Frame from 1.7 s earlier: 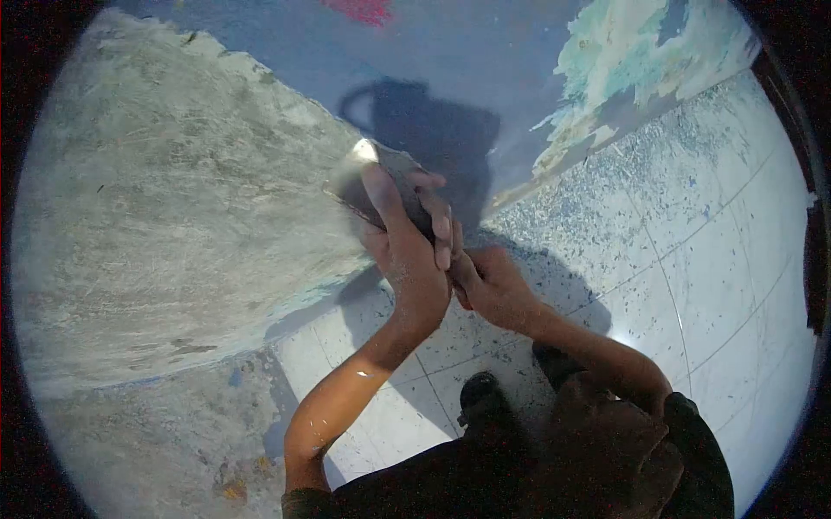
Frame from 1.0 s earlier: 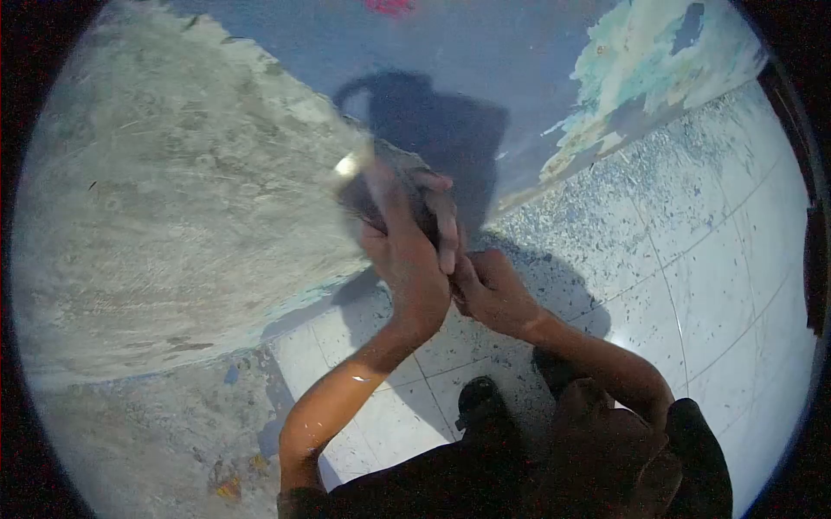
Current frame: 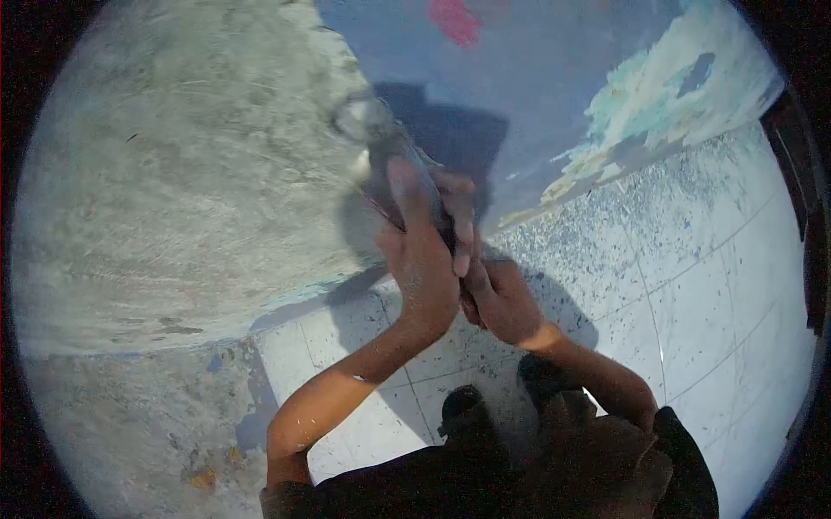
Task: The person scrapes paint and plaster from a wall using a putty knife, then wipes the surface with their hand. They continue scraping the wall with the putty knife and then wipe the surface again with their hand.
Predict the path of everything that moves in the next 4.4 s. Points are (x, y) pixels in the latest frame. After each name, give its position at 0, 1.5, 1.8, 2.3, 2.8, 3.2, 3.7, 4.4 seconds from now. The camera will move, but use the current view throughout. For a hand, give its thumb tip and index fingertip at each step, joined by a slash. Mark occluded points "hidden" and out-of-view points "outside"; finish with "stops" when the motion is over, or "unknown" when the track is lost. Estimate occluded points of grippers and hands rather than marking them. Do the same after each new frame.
metal putty knife with black handle: (432, 211) (420, 215) (412, 202) (373, 180) (318, 111) (349, 179) (251, 97) hidden
left hand: (387, 161)/(455, 186) (377, 147)/(443, 168) (380, 160)/(453, 154) (349, 103)/(432, 124) (237, 25)/(400, 54) (269, 87)/(423, 128) (126, 17)/outside unknown
right hand: (467, 258)/(469, 302) (457, 245)/(461, 298) (454, 241)/(452, 293) (441, 233)/(455, 315) (414, 192)/(438, 299) (426, 227)/(445, 312) (371, 159)/(416, 299) unknown

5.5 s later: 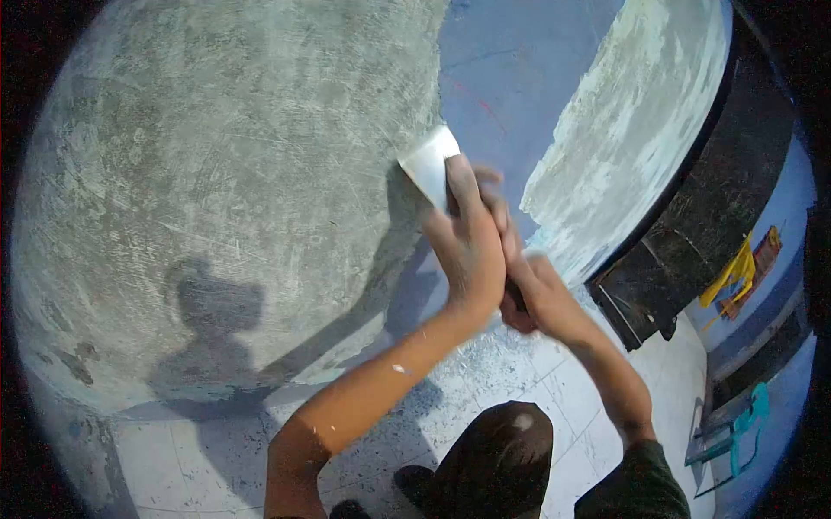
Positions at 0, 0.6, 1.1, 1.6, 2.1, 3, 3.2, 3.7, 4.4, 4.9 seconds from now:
metal putty knife with black handle: (462, 208) (462, 229) (466, 218) (461, 206) (465, 223) (460, 214) (461, 215) (454, 167) (450, 166) (440, 179)
left hand: (461, 157)/(497, 190) (461, 152)/(496, 179) (468, 158)/(505, 191) (463, 152)/(497, 183) (463, 160)/(498, 192) (462, 147)/(496, 178) (458, 143)/(495, 176) (449, 81)/(495, 126) (460, 80)/(495, 123) (467, 97)/(489, 133)
right hand: (509, 243)/(522, 311) (515, 256)/(523, 320) (513, 250)/(519, 309) (506, 236)/(515, 301) (509, 253)/(512, 312) (508, 240)/(509, 300) (505, 243)/(501, 309) (503, 197)/(493, 278) (494, 206)/(481, 287) (483, 213)/(462, 303)

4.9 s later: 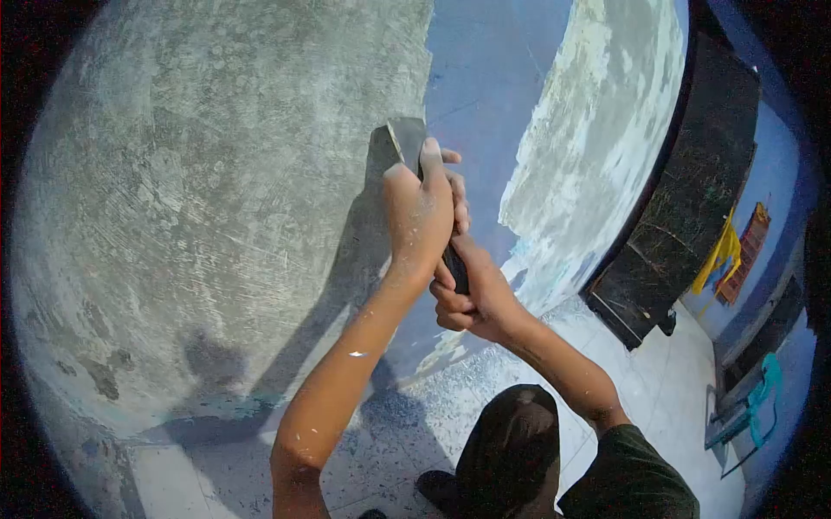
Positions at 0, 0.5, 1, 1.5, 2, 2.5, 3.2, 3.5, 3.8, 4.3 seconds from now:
metal putty knife with black handle: (431, 199) (440, 161) (443, 200) (444, 250) (413, 366) (393, 435) (396, 403) (357, 327) (337, 346) (415, 281)
left hand: (443, 145)/(460, 165) (447, 92)/(464, 113) (453, 134)/(465, 150) (442, 172)/(448, 178) (458, 259)/(455, 247) (429, 318)/(429, 307) (408, 389)/(410, 377) (407, 353)/(419, 332) (358, 341)/(374, 316) (366, 335)/(365, 319)
right hand: (461, 217)/(454, 278) (482, 168)/(466, 243) (474, 212)/(473, 272) (469, 267)/(470, 327) (396, 396)/(416, 389) (416, 430)/(424, 417) (426, 408)/(437, 395) (408, 342)/(391, 326) (410, 376)/(386, 368) (464, 304)/(458, 321)

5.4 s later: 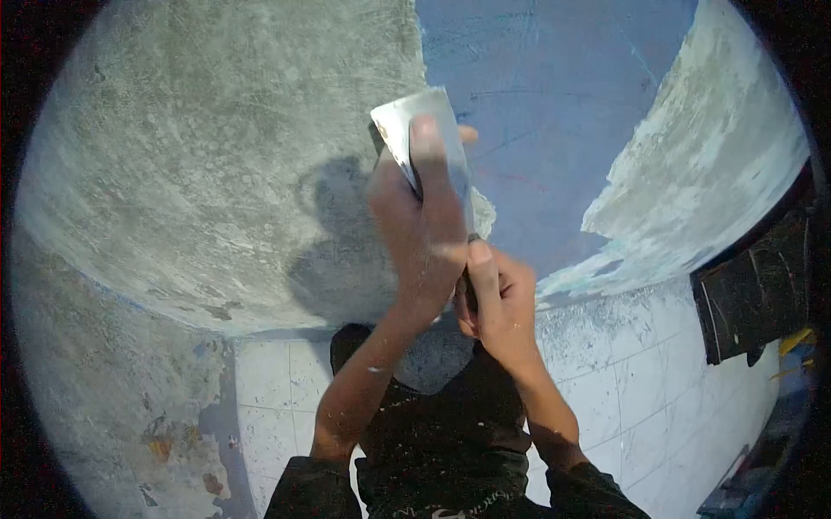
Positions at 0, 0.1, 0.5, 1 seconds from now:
metal putty knife with black handle: (445, 195) (452, 227) (449, 245) (457, 243)
left hand: (446, 160)/(460, 175) (446, 159)/(460, 174) (435, 179)/(454, 202) (442, 176)/(468, 197)
right hand: (476, 256)/(457, 301) (477, 266)/(461, 312) (474, 279)/(463, 325) (481, 282)/(466, 328)

